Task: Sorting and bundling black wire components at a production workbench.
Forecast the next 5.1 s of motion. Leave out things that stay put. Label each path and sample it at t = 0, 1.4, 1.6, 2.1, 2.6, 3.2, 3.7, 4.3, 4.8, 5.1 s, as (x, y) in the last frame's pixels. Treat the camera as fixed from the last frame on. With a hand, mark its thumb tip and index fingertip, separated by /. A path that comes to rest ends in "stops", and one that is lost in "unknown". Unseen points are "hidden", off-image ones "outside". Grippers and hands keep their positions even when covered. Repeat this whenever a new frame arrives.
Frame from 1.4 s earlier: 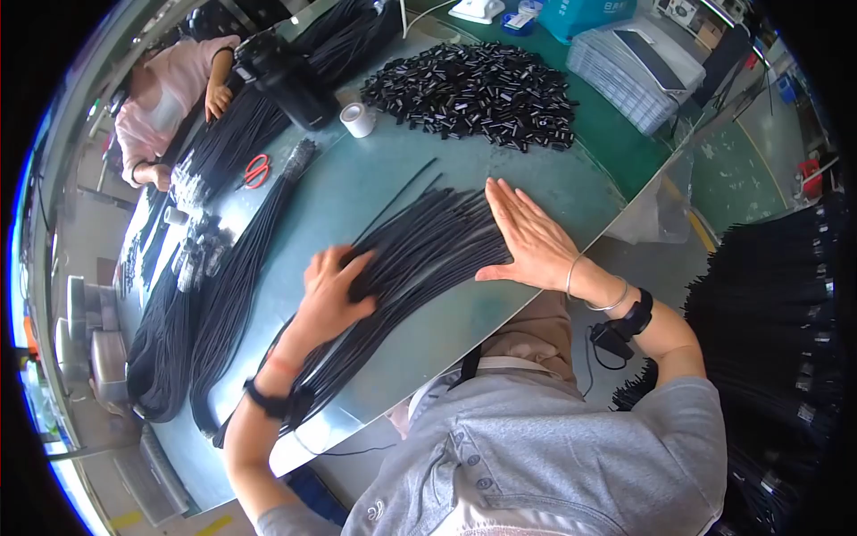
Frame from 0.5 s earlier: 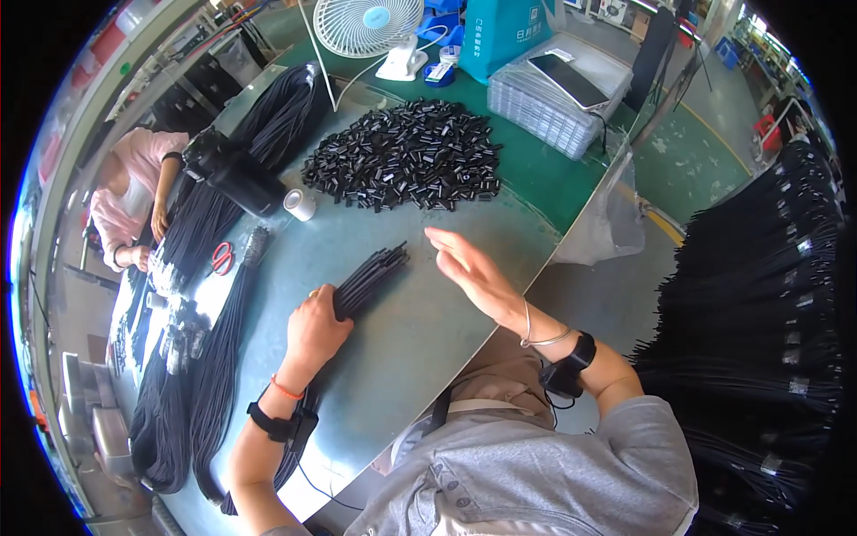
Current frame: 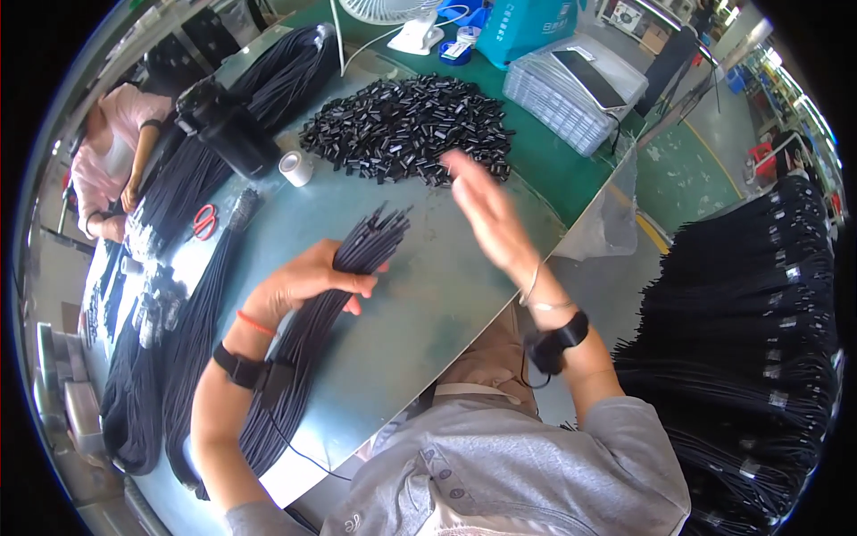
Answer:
bundle of black cords: (308, 328) (339, 331) stops
small black sleeve: hidden (434, 226) (414, 235) (407, 248) (377, 321) (377, 321) hidden hidden hidden hidden
small black sleeve: hidden hidden hidden hidden hidden hidden hidden (402, 245) (386, 327) (386, 327)
small black sleeve: hidden hidden hidden hidden hidden hidden hidden hidden (441, 203) (428, 219)
left hand: (377, 286)/(378, 275) (394, 268)/(392, 257) stops
right hand: (460, 179)/(449, 159) (441, 236)/(433, 224) (425, 232)/(419, 225) (418, 247)/(420, 240) (449, 238)/(430, 229) (426, 239)/(423, 234) (450, 212)/(429, 200) (412, 242)/(411, 236) (456, 207)/(457, 202) (440, 238)/(432, 224)

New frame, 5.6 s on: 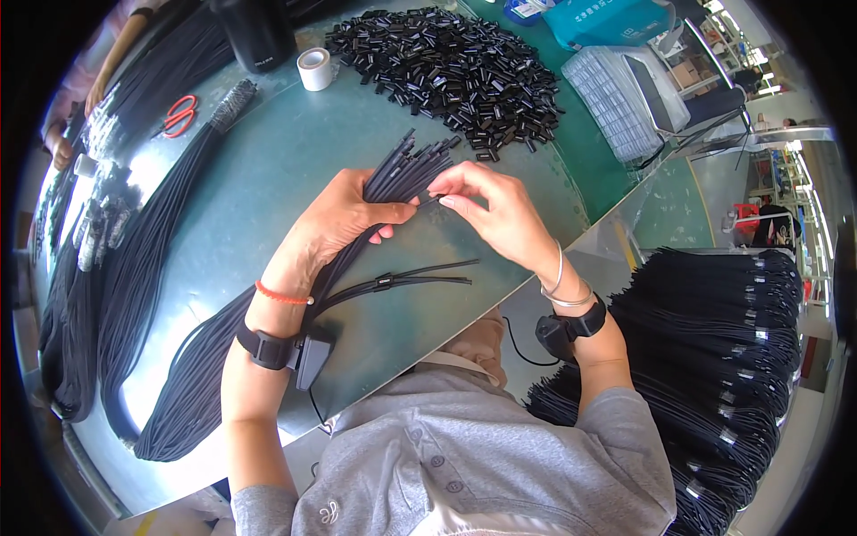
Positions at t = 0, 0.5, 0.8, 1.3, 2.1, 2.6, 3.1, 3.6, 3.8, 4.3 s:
small black sleeve: (437, 197) (359, 267) stops
small black sleeve: hidden hidden (468, 172) (443, 186) hidden hidden hidden hidden hidden hidden
right hand: (440, 209)/(439, 189) (426, 218)/(426, 209) (474, 175)/(472, 159) (446, 186)/(442, 182) (448, 190)/(443, 179) (422, 218)/(422, 212) (448, 181)/(445, 170) (440, 189)/(441, 182) (418, 225)/(417, 220) (458, 167)/(451, 152)

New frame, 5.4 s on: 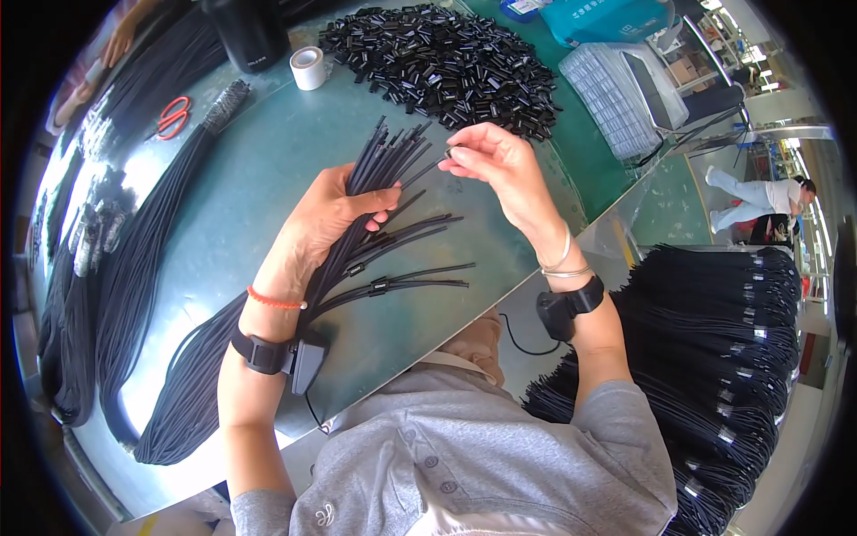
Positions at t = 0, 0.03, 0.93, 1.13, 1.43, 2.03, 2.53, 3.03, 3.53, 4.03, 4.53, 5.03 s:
small black sleeve: hidden hidden (468, 135) (454, 145) (443, 165) hidden hidden hidden hidden hidden hidden hidden
small black sleeve: hidden hidden hidden hidden hidden hidden hidden hidden (455, 167) (390, 209) (393, 203) hidden
left hand: (400, 196)/(398, 189) (400, 197)/(397, 189) (401, 196)/(396, 190) (400, 198)/(397, 190) (400, 200)/(396, 192) (402, 195)/(396, 190) (398, 199)/(394, 189) (394, 201)/(391, 190) (387, 208)/(393, 190) (376, 205)/(385, 184) (377, 202)/(385, 182) (382, 188)/(381, 176)
right hand: (450, 159)/(445, 148) (452, 158)/(447, 150) (477, 142)/(472, 131) (459, 154)/(455, 137) (451, 168)/(447, 167) (468, 159)/(467, 150) (454, 160)/(452, 157) (463, 167)/(473, 165) (460, 171)/(461, 158) (401, 208)/(393, 202) (401, 205)/(394, 199) (384, 228)/(374, 221)

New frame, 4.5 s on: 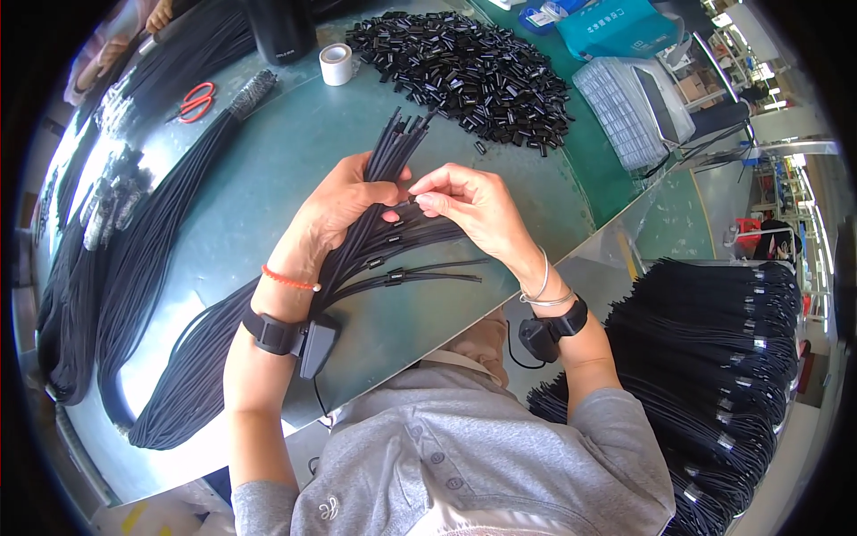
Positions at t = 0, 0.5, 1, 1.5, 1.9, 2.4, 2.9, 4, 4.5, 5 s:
bundle of black cords: (333, 271) (336, 271) (315, 271) (327, 268) (328, 270) (328, 271) (329, 271) (336, 267) stops
small black sleeve: hidden hidden hidden (471, 149) (452, 145) (459, 151) (459, 151) hidden hidden hidden
small black sleeve: hidden hidden hidden hidden hidden hidden hidden (477, 140) (461, 146) hidden
left hand: (397, 196)/(405, 178) (403, 183)/(402, 172) (392, 163)/(391, 154) (404, 180)/(402, 183) (406, 189)/(400, 184) (405, 185)/(396, 181) (405, 184)/(397, 182) (419, 183)/(413, 182) stops
right hand: (420, 201)/(413, 194) (402, 222)/(393, 214) (431, 219)/(408, 217) (474, 154)/(470, 146) (464, 141)/(455, 138) (469, 146)/(464, 142) (466, 153)/(461, 148) (480, 142)/(475, 129) (473, 142)/(463, 139) (424, 234)/(421, 232)

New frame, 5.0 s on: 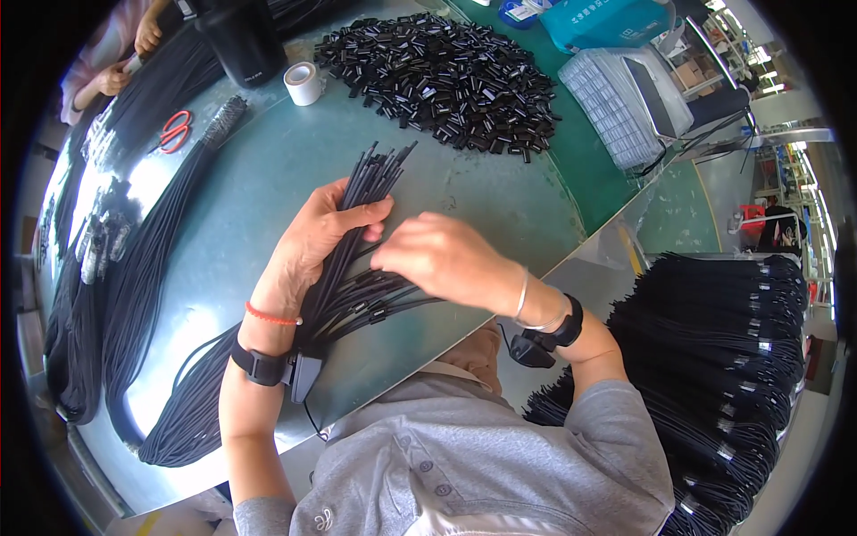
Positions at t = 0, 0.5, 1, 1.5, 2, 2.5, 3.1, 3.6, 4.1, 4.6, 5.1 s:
small black sleeve: hidden (433, 171) (414, 182) hidden hidden hidden hidden hidden hidden hidden hidden
small black sleeve: hidden hidden hidden hidden (451, 167) (401, 211) hidden hidden hidden hidden hidden
small black sleeve: hidden hidden hidden hidden hidden hidden (460, 161) (403, 194) hidden hidden hidden
small black sleeve: hidden hidden hidden hidden hidden hidden hidden hidden (462, 146) (443, 166) hidden
right hand: (400, 256)/(396, 254) (442, 174)/(434, 161) (426, 175)/(420, 172) (393, 253)/(392, 246) (454, 173)/(455, 161) (412, 209)/(409, 202) (465, 161)/(463, 150) (416, 198)/(410, 192) (471, 157)/(468, 151) (446, 178)/(439, 171) (467, 150)/(469, 145)

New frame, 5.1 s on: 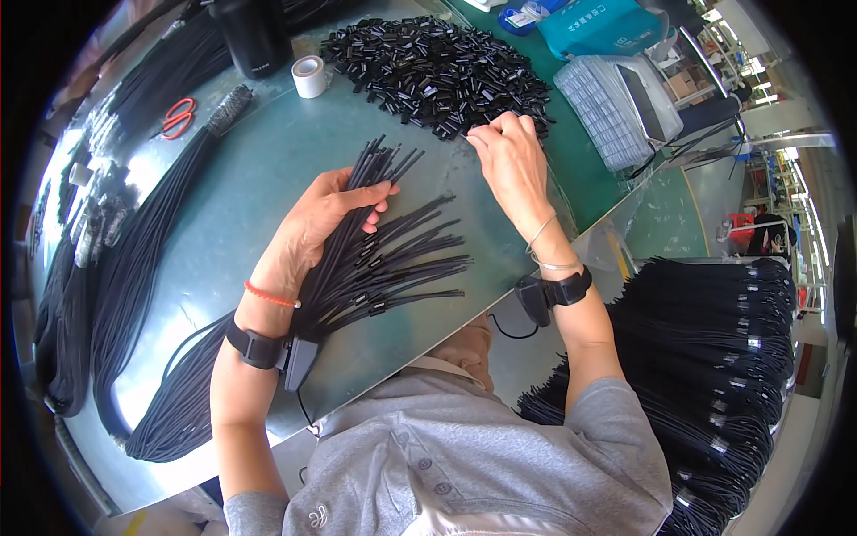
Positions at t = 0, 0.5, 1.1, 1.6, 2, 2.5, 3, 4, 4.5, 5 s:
right hand: (467, 147)/(469, 143) (444, 161)/(438, 154) (446, 158)/(441, 155) (397, 234)/(391, 227) (451, 162)/(452, 153) (402, 198)/(401, 191) (451, 138)/(442, 123) (416, 194)/(410, 184) (456, 141)/(456, 129) (448, 151)/(450, 141)

